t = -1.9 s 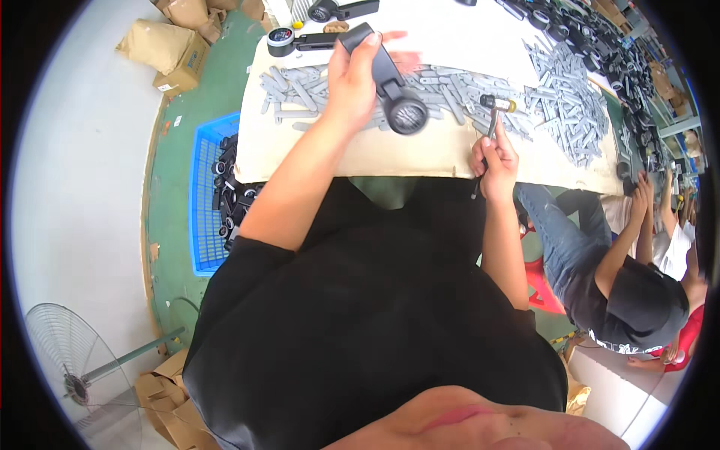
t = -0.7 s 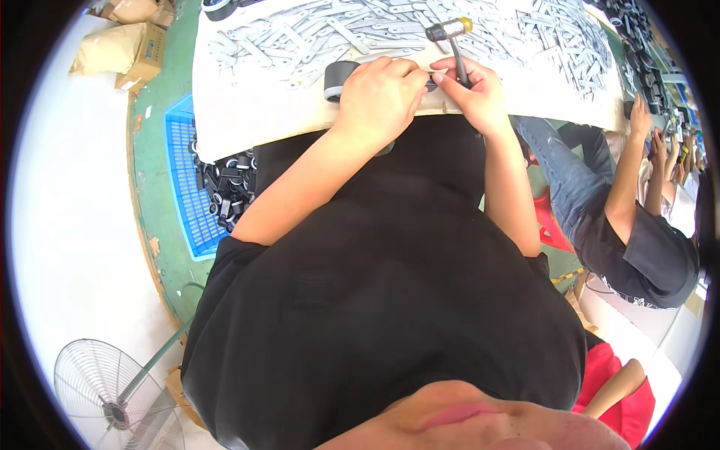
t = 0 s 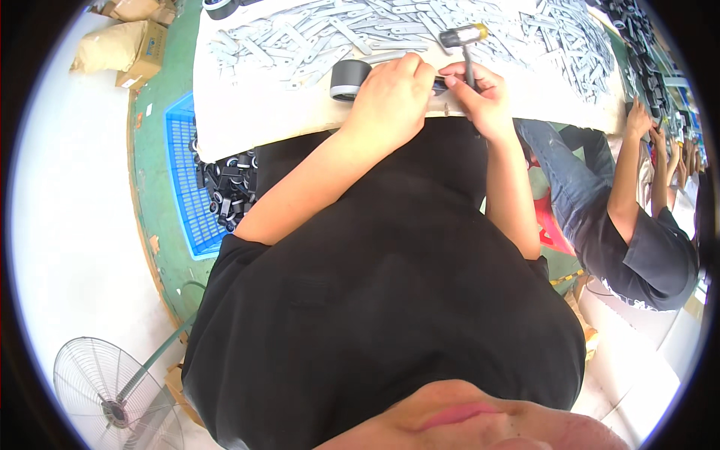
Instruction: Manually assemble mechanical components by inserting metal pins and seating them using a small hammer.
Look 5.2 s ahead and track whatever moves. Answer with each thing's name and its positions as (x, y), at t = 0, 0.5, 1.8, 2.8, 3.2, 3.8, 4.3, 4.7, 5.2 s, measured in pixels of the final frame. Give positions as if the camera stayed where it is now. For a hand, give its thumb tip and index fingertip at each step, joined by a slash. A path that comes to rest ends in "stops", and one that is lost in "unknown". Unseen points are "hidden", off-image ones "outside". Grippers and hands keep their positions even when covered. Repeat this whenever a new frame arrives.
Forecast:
small hammer with yellow and black tips: (467, 55) (478, 54) (487, 64) (467, 63) (453, 68) (451, 73) (475, 111) (486, 112) (491, 105)
black handheld device with round head: (388, 82) (389, 86) (389, 86) (387, 98) (390, 96) (390, 96) (392, 100) (390, 99) (418, 85)
silver-grey cover strip: hidden hidden (433, 61) (413, 89) (418, 90) (420, 91) (424, 98) (421, 95) (415, 96)
left hand: (424, 91)/(426, 79) (380, 39)/(380, 28) (411, 71)/(406, 52) (400, 103)/(386, 91) (400, 100)/(395, 94) (416, 103)/(414, 96) (417, 105)/(415, 101) (417, 105)/(415, 101) (405, 123)/(421, 119)
right hand: (446, 79)/(441, 74) (458, 77)/(450, 67) (458, 81)/(449, 66) (442, 85)/(437, 83) (436, 89)/(436, 84) (442, 93)/(442, 77) (490, 135)/(488, 107) (485, 134)/(484, 104) (485, 125)/(491, 99)

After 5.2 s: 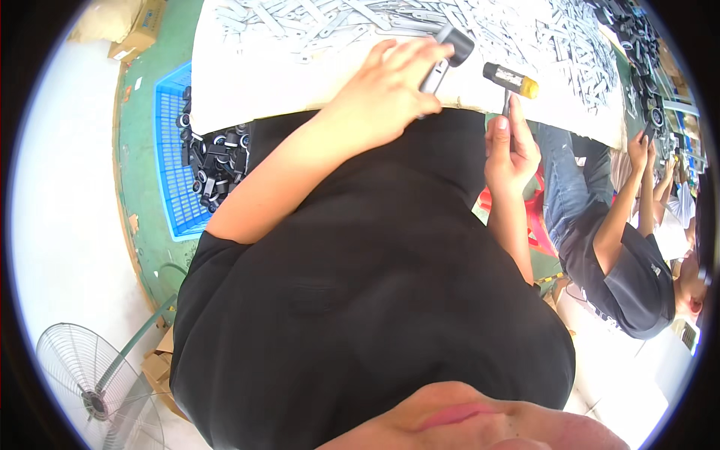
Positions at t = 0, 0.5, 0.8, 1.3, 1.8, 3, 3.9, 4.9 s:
small hammer with yellow and black tips: (506, 100) (472, 70) (471, 68) (522, 74) (465, 78) (501, 65) (501, 60) (518, 78)
black handheld device with round head: (439, 69) (416, 57) (416, 64) (420, 72) (419, 75) (423, 60) stops
silver-grey cover strip: (433, 79) (403, 58) (402, 63) (406, 73) (406, 74) (408, 61) (410, 64) (400, 68)
left hand: (419, 105)/(436, 103) (399, 70)/(400, 55) (396, 78)/(398, 64) (402, 86)/(403, 75) (404, 88)/(404, 76) (405, 73)/(415, 59) (405, 77)/(418, 63) (403, 79)/(399, 58)
right hand: (498, 118)/(507, 94) (476, 93)/(471, 63) (474, 89)/(470, 60) (508, 99)/(512, 67) (468, 106)/(460, 75) (501, 111)/(507, 63) (496, 111)/(495, 63) (490, 100)/(492, 84)

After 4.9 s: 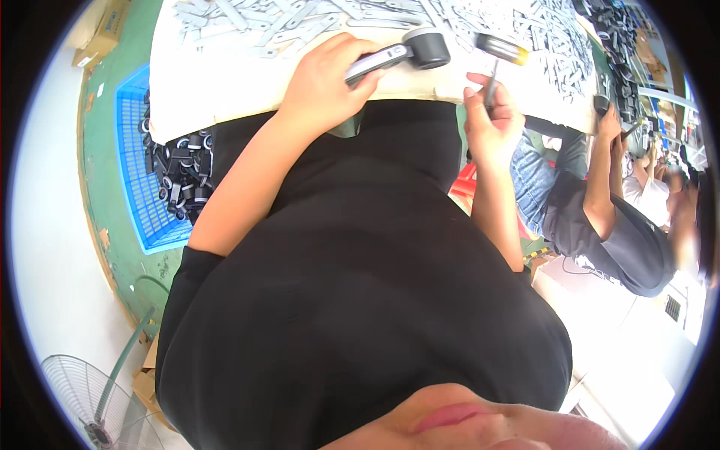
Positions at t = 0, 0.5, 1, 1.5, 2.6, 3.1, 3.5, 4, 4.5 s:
small hammer with yellow and black tips: (495, 70) (484, 45) (486, 93) (468, 33) (436, 40) (433, 43) (503, 69) (477, 83) (482, 84)
black handheld device with round head: (397, 55) (384, 59) (376, 65) stops
silver-grey cover strip: hidden hidden (437, 97) (407, 55) (398, 58) (403, 59) stops
left hand: (378, 71)/(375, 49) (407, 71)/(411, 49) (412, 123)/(414, 108) (382, 51)/(388, 9) (384, 62)/(376, 59) (404, 70)/(401, 66) (396, 74)/(396, 70) (396, 73)/(401, 68) (396, 75)/(394, 71)
right hand: (467, 91)/(468, 75) (473, 62)/(484, 60) (431, 110)/(426, 90) (431, 51)/(431, 52) (415, 57)/(422, 59) (416, 58)/(421, 58) (496, 98)/(507, 62) (475, 109)/(476, 77) (477, 114)/(482, 80)

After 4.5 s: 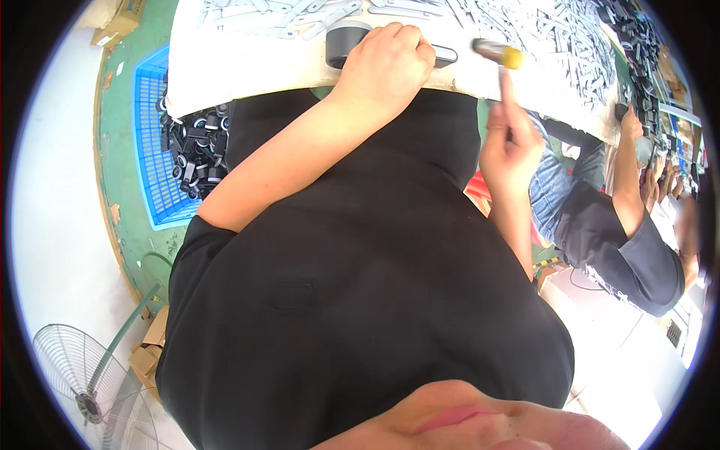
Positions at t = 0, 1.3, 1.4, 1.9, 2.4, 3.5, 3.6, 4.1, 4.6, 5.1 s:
small hammer with yellow and black tips: (503, 75) (444, 79) (420, 65) (398, 44) (520, 41) (498, 34) (436, 44) (430, 54) (369, 57) (412, 60)
black handheld device with round head: (390, 51) (374, 39) (373, 39) (368, 41) (372, 41) (374, 41) (373, 41) stops
silver-grey cover strip: (425, 51) (353, 39) (352, 39) (349, 43) (360, 41) (360, 41) (358, 42) stops
left hand: (416, 62)/(414, 57) (357, 56)/(350, 19) (356, 52)/(351, 18) (356, 54)/(344, 18) (355, 56)/(352, 44) (358, 55)/(353, 46) (358, 56)/(352, 45) (357, 56)/(324, 11) (362, 63)/(322, 16) (349, 64)/(322, 24)
right hand: (497, 106)/(503, 70) (437, 103)/(444, 63) (429, 90)/(425, 54) (413, 69)/(400, 35) (496, 68)/(522, 27) (466, 72)/(455, 37) (451, 76)/(433, 40) (421, 75)/(411, 42) (390, 75)/(366, 45) (408, 77)/(398, 43)

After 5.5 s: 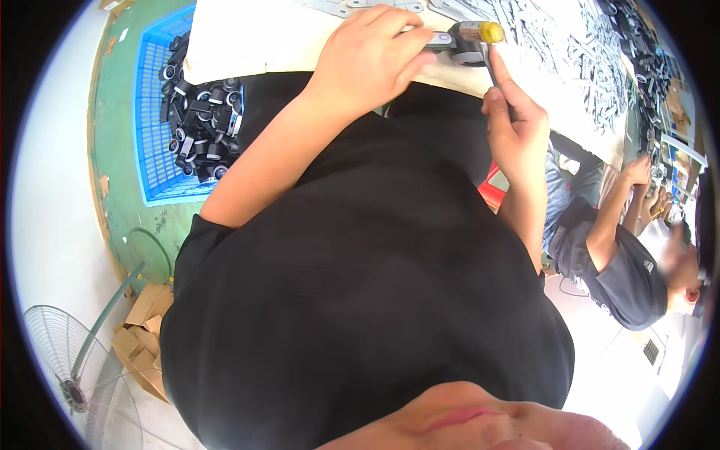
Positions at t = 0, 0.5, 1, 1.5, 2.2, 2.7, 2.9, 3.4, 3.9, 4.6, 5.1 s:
small hammer with yellow and black tips: (488, 60) (526, 60) (488, 62) (470, 59) (498, 58) (532, 67) (519, 73) (533, 64) (536, 64) (547, 57) (546, 57)
black handheld device with round head: (436, 42) (437, 44) (434, 47) (438, 45) (439, 44) (438, 48) (435, 42) outside hidden hidden hidden
black handheld device with round head: hidden hidden hidden hidden hidden hidden hidden hidden hidden (469, 41) (446, 57)
left hand: (426, 49)/(427, 34) (422, 54)/(422, 44) (423, 56)/(421, 48) (427, 53)/(421, 46) (427, 53)/(419, 43) (420, 51)/(414, 27) (397, 51)/(391, 27) outside unknown
right hand: (497, 92)/(494, 51) (512, 99)/(523, 56) (488, 108)/(488, 58) (486, 89)/(478, 47) (501, 97)/(499, 54) (520, 98)/(546, 59) (502, 100)/(525, 58) (523, 83)/(529, 53) (526, 78)/(530, 51) (529, 66)/(522, 52) (529, 68)/(521, 51)

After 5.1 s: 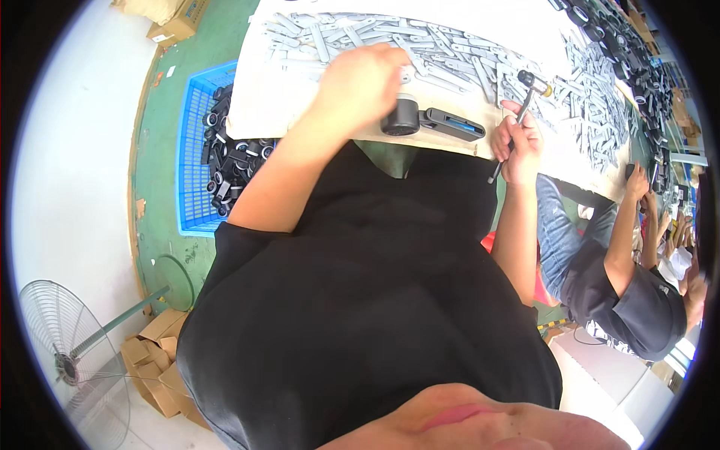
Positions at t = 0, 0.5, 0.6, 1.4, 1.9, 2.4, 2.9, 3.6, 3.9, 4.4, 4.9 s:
small hammer with yellow and black tips: (525, 103) (525, 107) (537, 121) (507, 111) (498, 108) (484, 112) (480, 110) (531, 157) (530, 156) (502, 152) (465, 144)
black handheld device with round head: (432, 120) (432, 120) (432, 120) (431, 118) (427, 120) (428, 119) (427, 118) (428, 118) (428, 118) (421, 126) (413, 108)
silver-grey cover strip: (394, 74) (391, 79) (378, 52) (456, 119) (452, 120) (454, 120) (453, 120) (457, 122) (457, 123) (441, 152) (397, 108)
left hand: (397, 71)/(402, 63) (389, 83)/(391, 76) (388, 65)/(389, 59) (438, 130)/(441, 95) (440, 129)/(435, 111) (437, 129)/(431, 116) (444, 127)/(443, 122) (444, 127)/(449, 118) (446, 128)/(448, 119) (432, 151)/(450, 142) (398, 123)/(397, 88)
right hand: (511, 118)/(503, 103) (510, 120)/(503, 105) (514, 123)/(508, 112) (481, 126)/(477, 123) (476, 127)/(472, 126) (470, 126)/(468, 120) (471, 126)/(470, 116) (523, 172)/(532, 150) (515, 169)/(527, 148) (494, 171)/(504, 146) (464, 168)/(467, 140)

